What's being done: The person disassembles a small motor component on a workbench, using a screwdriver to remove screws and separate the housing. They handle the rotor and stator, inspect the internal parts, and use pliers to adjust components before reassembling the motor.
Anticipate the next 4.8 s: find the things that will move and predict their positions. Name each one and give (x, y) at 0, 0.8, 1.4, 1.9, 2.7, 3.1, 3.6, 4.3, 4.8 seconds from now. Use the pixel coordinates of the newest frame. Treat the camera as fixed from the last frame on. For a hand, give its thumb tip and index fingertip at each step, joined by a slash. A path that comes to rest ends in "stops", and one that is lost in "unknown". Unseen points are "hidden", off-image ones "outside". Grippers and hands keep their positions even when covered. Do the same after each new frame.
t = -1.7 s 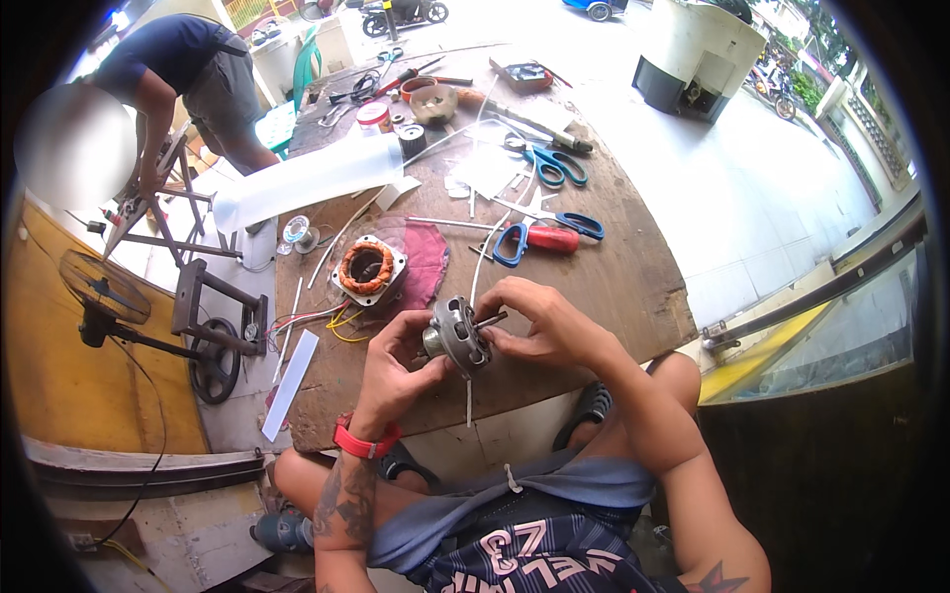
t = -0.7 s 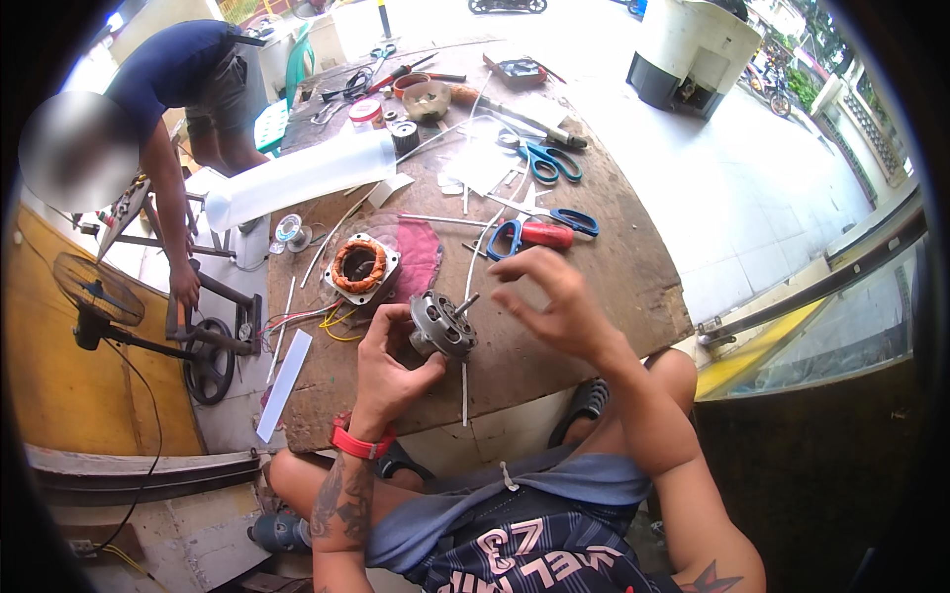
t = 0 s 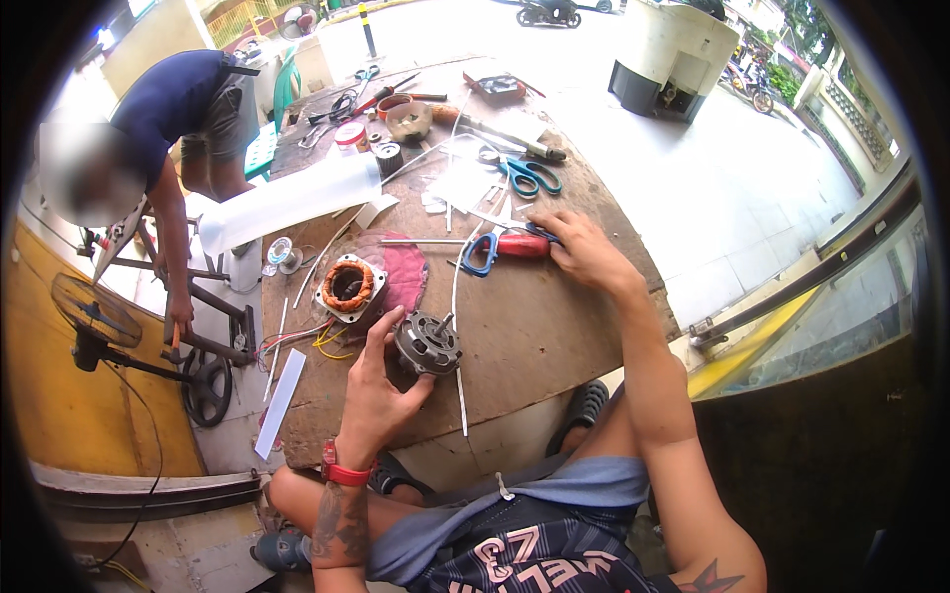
metal rotor with shaft: (410, 360) (416, 364) (422, 361) (412, 354) (411, 361) (410, 356) (409, 358) (400, 348) (397, 339)
dark blue-handled scissors: (514, 231) (479, 212) (475, 220) stops
small black and yellow screwdriver: (546, 153) (546, 153) (589, 185) (501, 361) (500, 344) (493, 338) (492, 337) (528, 323) (514, 288)
left hand: (436, 377)/(393, 309) (457, 370)/(407, 312) (452, 376)/(411, 308) (443, 371)/(410, 306) (437, 379)/(412, 311) (436, 375)/(413, 308) (434, 378)/(414, 309) (430, 369)/(405, 302) (444, 357)/(401, 293)
right hand: (550, 244)/(532, 216) (506, 206)/(513, 188) (587, 194)/(591, 179) (515, 374)/(478, 349) (511, 353)/(463, 348) (502, 345)/(461, 339) (499, 351)/(466, 342) (521, 332)/(502, 316) (516, 295)/(510, 274)

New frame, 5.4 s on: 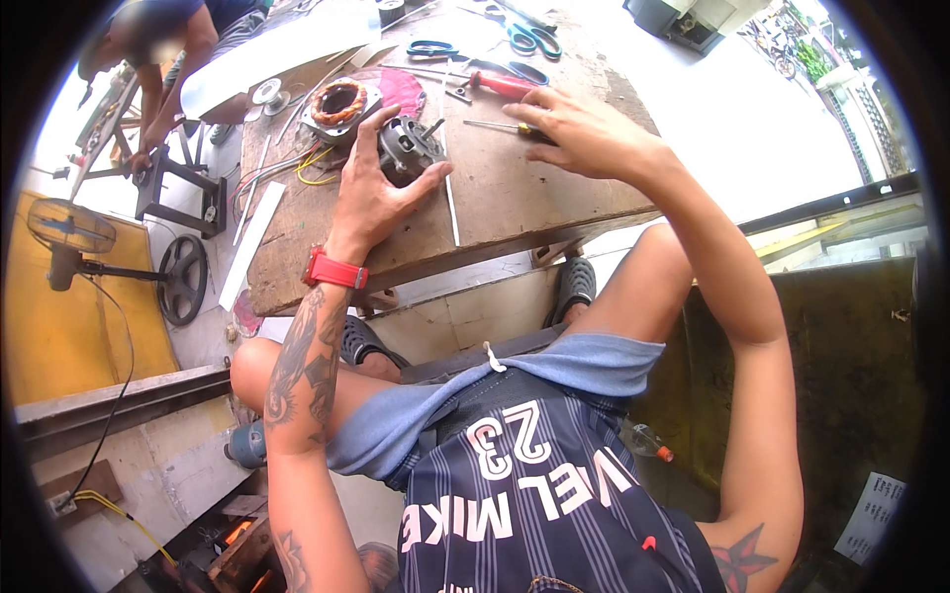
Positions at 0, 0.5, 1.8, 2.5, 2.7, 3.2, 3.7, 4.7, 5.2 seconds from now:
metal rotor with shaft: (398, 166) (416, 194) stops
left hand: (447, 172)/(397, 110) (415, 150)/(362, 113) unknown
right hand: (530, 150)/(515, 112) (502, 193)/(509, 162) (524, 259)/(535, 208) (529, 253)/(538, 200) (529, 244)/(537, 192) (524, 232)/(532, 188) (521, 241)/(529, 193) (522, 245)/(533, 205) (511, 226)/(524, 190)

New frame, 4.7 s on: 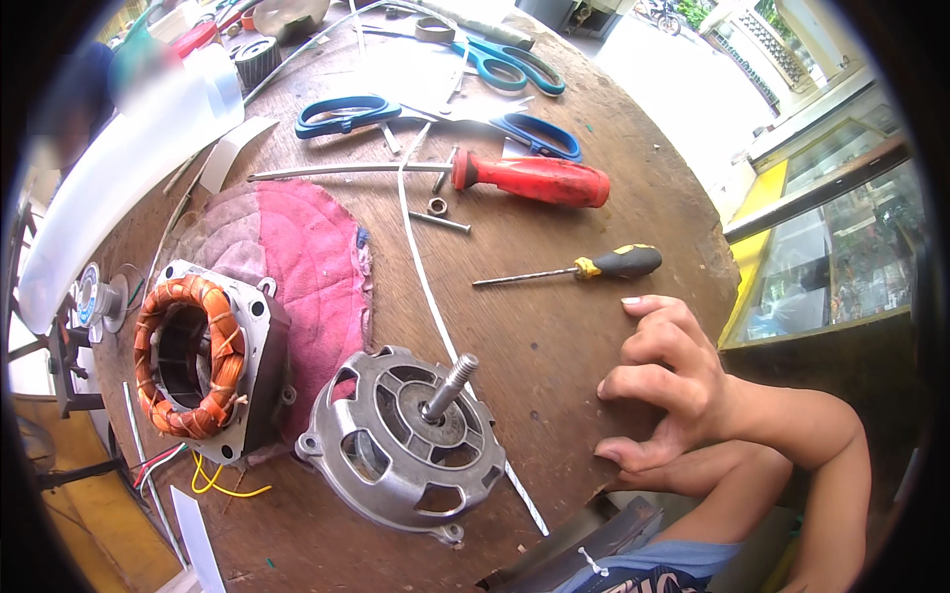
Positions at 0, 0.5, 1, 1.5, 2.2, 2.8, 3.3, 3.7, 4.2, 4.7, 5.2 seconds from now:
gray metal motor end cover: (408, 437) (408, 437) (408, 437) (408, 437) (402, 379) (410, 419) (426, 425) (432, 429) (427, 425) (425, 425) (437, 428)
metal rotor with shaft: (378, 452) (378, 452) (378, 452) (378, 452) (378, 470) (396, 499) (397, 517) (396, 519) (391, 516) (384, 504) (390, 508)
right hand: (597, 442)/(609, 389) (577, 424)/(584, 362) (551, 409)/(544, 337) (558, 409)/(555, 333) (442, 538)/(381, 310) (458, 566)/(359, 365) (478, 586)/(377, 377) (485, 583)/(373, 365) outside/(401, 253) (481, 572)/(385, 277) (496, 584)/(397, 277)

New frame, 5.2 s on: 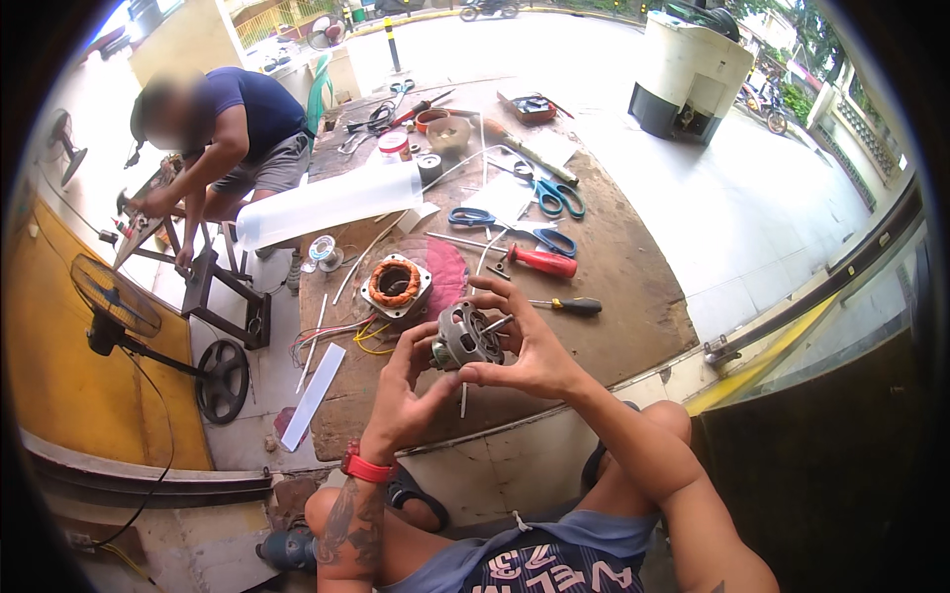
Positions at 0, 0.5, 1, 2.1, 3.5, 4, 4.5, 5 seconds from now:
gray metal motor end cover: (471, 338) (467, 341) (474, 344) (471, 348) (505, 320) (507, 297) stops
left hand: (463, 373)/(442, 328) (458, 381)/(435, 330) (457, 371)/(444, 335) (469, 386)/(441, 334) (439, 374)/(412, 325) (451, 376)/(431, 328) (452, 380)/(438, 334) (439, 373)/(417, 337)
right hand: (464, 382)/(471, 279) (470, 380)/(472, 276) (493, 338)/(489, 322) (491, 340)/(491, 328) (506, 348)/(497, 278) (493, 353)/(479, 312) (483, 360)/(477, 335) (508, 274)/(513, 260)

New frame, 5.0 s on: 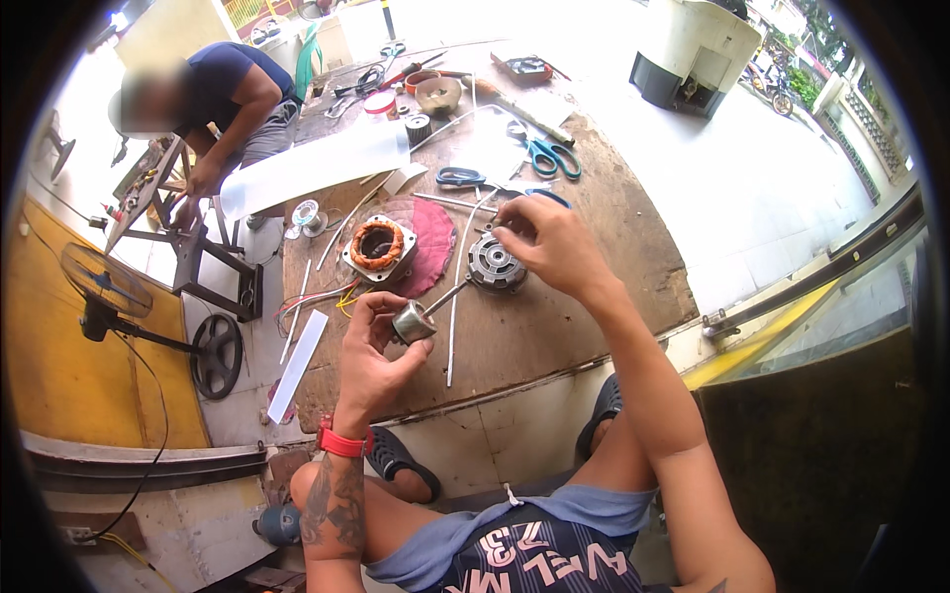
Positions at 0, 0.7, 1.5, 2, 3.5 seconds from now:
left hand: (424, 339)/(401, 301) (441, 333)/(414, 290) (404, 304)/(396, 296) (404, 301)/(398, 292) (313, 299)/(317, 291)
right hand: (498, 235)/(503, 221) (535, 217)/(533, 206) (810, 361)/(793, 334) unknown

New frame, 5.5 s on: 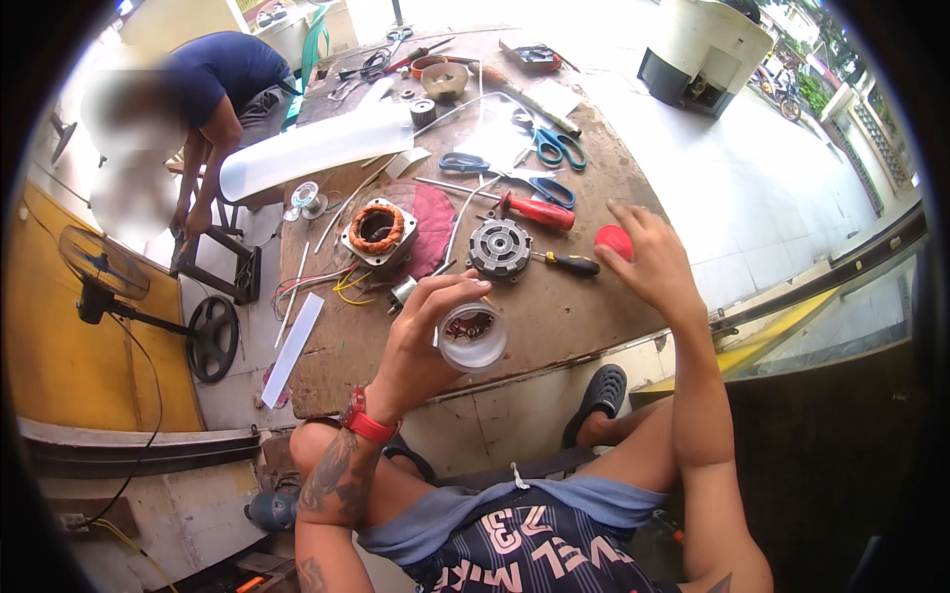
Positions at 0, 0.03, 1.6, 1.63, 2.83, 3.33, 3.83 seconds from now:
gray metal motor end cover: (500, 248) (500, 248) (500, 248) (500, 248) (500, 248) (500, 248) (498, 228)
small clear plastic jar: (471, 337) (471, 333) (486, 323) (485, 321) (429, 142) stops
left hand: (499, 355)/(483, 285) (499, 353)/(483, 284) (505, 354)/(489, 289) (506, 353)/(488, 288) (437, 153)/(418, 119) (482, 213)/(464, 151) (488, 257)/(502, 210)
right hand: (601, 242)/(612, 205) (597, 246)/(607, 209) (501, 347)/(491, 320) (503, 338)/(493, 310) (587, 212)/(591, 201) (627, 215)/(624, 202) (600, 237)/(607, 215)

